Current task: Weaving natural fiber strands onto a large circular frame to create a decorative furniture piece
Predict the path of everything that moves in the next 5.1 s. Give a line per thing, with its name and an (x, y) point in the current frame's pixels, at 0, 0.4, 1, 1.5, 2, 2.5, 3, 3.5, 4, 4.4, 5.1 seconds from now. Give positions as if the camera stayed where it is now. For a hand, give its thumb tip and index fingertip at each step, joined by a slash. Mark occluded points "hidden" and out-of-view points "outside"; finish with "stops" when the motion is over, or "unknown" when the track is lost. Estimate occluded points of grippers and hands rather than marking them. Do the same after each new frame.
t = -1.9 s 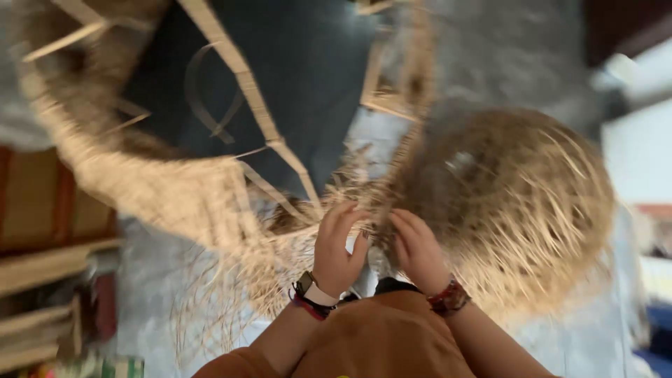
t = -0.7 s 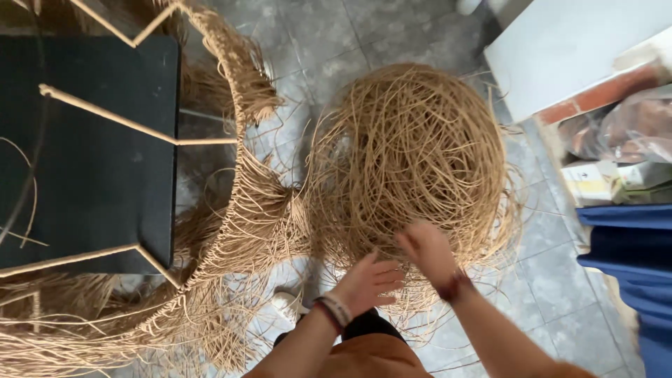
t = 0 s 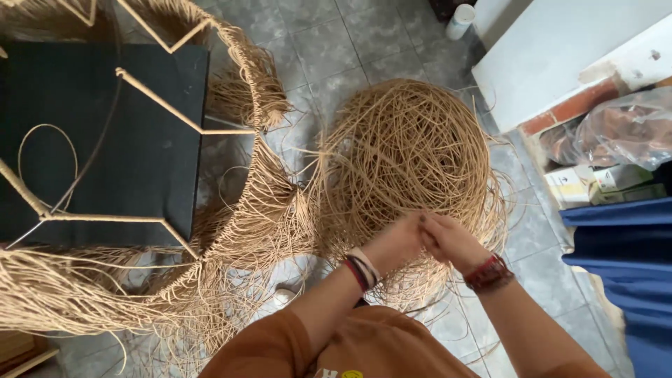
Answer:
long tan fiber strand: (422, 217) (429, 238) (452, 286) (441, 232) (446, 219) (490, 227) (482, 254) (458, 256) (463, 270) (463, 262) (475, 281)
left hand: (421, 234)/(425, 240) (431, 277)/(439, 267) (422, 213)/(428, 225) (392, 275)/(397, 270) (425, 226)/(432, 217) (455, 215)/(473, 221) (453, 218)/(466, 226) (412, 210)/(427, 221) (411, 203)/(417, 208) (433, 199)/(449, 212) (423, 209)/(428, 216)
right hand: (424, 219)/(419, 235) (431, 210)/(408, 217) (477, 263)/(468, 280) (456, 210)/(444, 213) (437, 219)/(429, 233) (475, 253)/(456, 262) (482, 270)/(464, 281) (465, 278)/(455, 294) (466, 277)/(455, 295) (459, 269)/(460, 290) (474, 289)/(470, 305)

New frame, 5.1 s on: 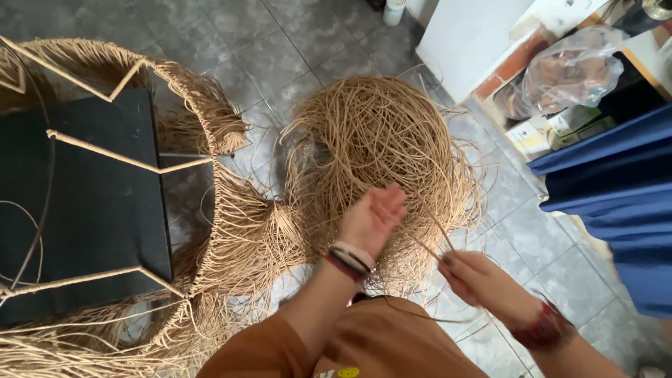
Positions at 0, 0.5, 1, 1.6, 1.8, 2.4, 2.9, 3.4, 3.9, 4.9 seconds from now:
long tan fiber strand: (441, 250) (444, 229) (371, 254) (355, 203) (376, 219) (423, 221) (431, 224) (374, 214) (190, 263) outside
left hand: (379, 194)/(384, 199) (388, 213)/(400, 209) (299, 238)/(301, 262) (364, 273)/(379, 256) (356, 208)/(370, 206) (371, 182)/(382, 184) (368, 176)/(380, 180) (308, 199)/(324, 204) (214, 307)/(200, 294) outside
right hand: (443, 258)/(443, 273) (430, 238)/(437, 260) (416, 226)/(414, 256) (355, 194)/(358, 208) (391, 232)/(391, 247) (440, 232)/(446, 250) (458, 241)/(461, 257) (419, 226)/(423, 243) (280, 295)/(290, 301) outside

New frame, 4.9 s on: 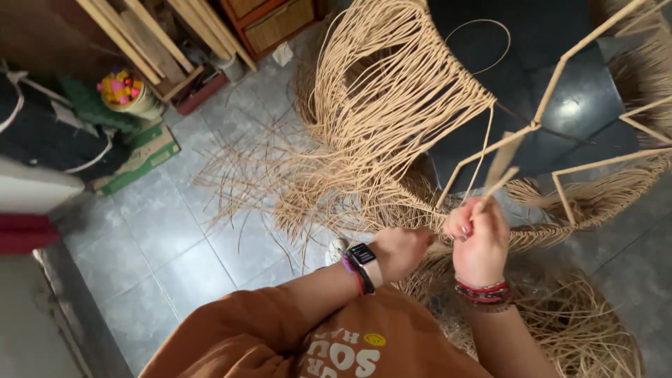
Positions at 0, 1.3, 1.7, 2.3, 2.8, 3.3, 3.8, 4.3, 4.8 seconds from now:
long tan fiber strand: (485, 197) (447, 226) (471, 199) (453, 191) (457, 178) (441, 182) (456, 186) (485, 170) (526, 184)
left hand: (429, 242)/(428, 240) (433, 221)/(411, 221) (345, 168)/(350, 162) (351, 176)/(348, 166) (339, 165)/(335, 149) (359, 165)/(356, 149) (399, 163)/(402, 164) (406, 150)/(409, 155) (499, 174)/(495, 140)
right hand: (481, 203)/(464, 210) (513, 265)/(498, 261) (594, 272)/(575, 263) (557, 253)/(549, 255) (561, 257)/(551, 263) (526, 230)/(523, 245) (521, 215)/(523, 232) (565, 196)/(573, 201) (575, 167)/(562, 158)

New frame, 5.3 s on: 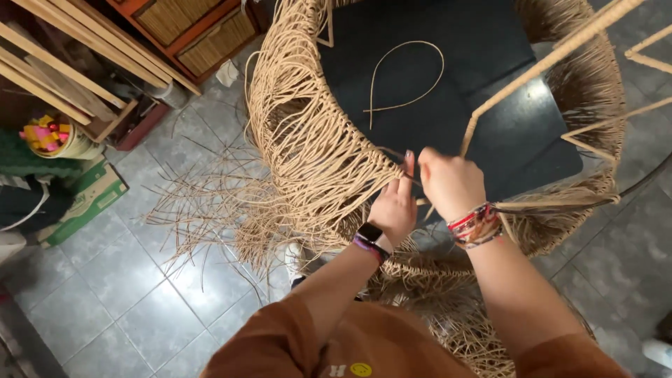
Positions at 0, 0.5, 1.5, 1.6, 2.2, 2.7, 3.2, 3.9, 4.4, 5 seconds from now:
long tan fiber strand: (415, 178) (421, 209) (418, 209) (413, 211) (405, 217) (403, 225) (400, 237) (399, 225) (402, 221) (401, 216)
left hand: (416, 197)/(410, 170) (407, 254)/(409, 247) (416, 250)/(416, 236) (410, 257)/(404, 256) (407, 298)/(396, 305) (410, 313)/(397, 318) (397, 287)/(399, 288) (415, 248)/(419, 261) (378, 298)/(370, 303) (381, 296)/(381, 300)
right hand: (426, 162)/(429, 164) (425, 235)/(409, 223) (428, 231)/(421, 226) (422, 233)/(418, 229) (410, 220)/(407, 223) (409, 218)/(405, 222) (408, 220)/(405, 221) (407, 219)/(404, 217) (409, 227)/(401, 216) (409, 223)/(397, 210)

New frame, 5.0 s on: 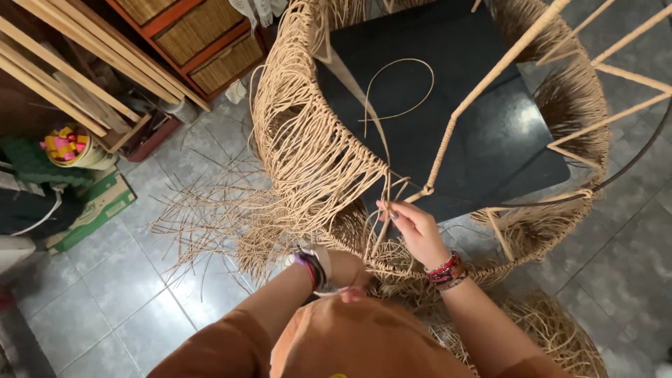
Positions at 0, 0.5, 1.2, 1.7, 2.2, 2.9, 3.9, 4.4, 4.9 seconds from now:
long tan fiber strand: (384, 208) (377, 205) (370, 208) (376, 205) (395, 183) (392, 182) (388, 198) (358, 208) (377, 207)
left hand: (366, 286)/(366, 290) (377, 228)/(391, 228) (357, 253)/(344, 262) (388, 194)/(391, 195) (401, 148)/(397, 148) (401, 125)/(392, 133) (386, 210)/(391, 221) (333, 241)/(339, 234) (327, 243)/(326, 230)
right hand: (390, 211)/(379, 200) (385, 209)/(377, 198) (381, 208)/(372, 199) (390, 215)/(379, 211) (401, 212)/(392, 212) (394, 230)/(389, 233) (403, 178)/(401, 173) (390, 171)/(389, 167) (420, 265)/(419, 237)

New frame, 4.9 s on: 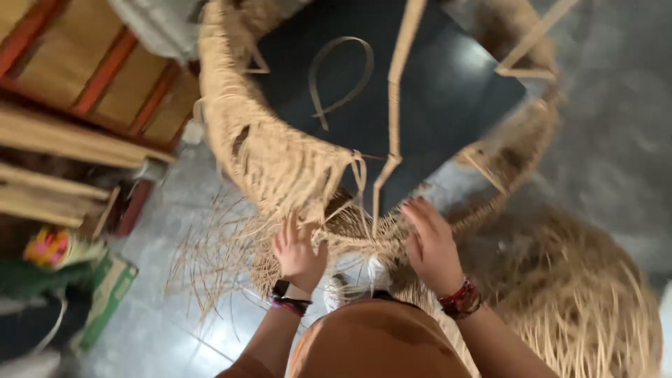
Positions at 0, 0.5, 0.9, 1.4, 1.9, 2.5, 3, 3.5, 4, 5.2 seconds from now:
long tan fiber strand: hidden hidden hidden (557, 329) outside outside outside outside outside (578, 358)
left hand: (325, 242)/(320, 231) (518, 341)/(534, 338) (570, 355)/(587, 351) (555, 351)/(561, 355) outside outside outside outside outside (544, 372)/(560, 359)
right hand: (413, 230)/(403, 205) (505, 342)/(513, 314) (548, 358)/(557, 342) (553, 332)/(554, 326) outside outside outside outside outside outside

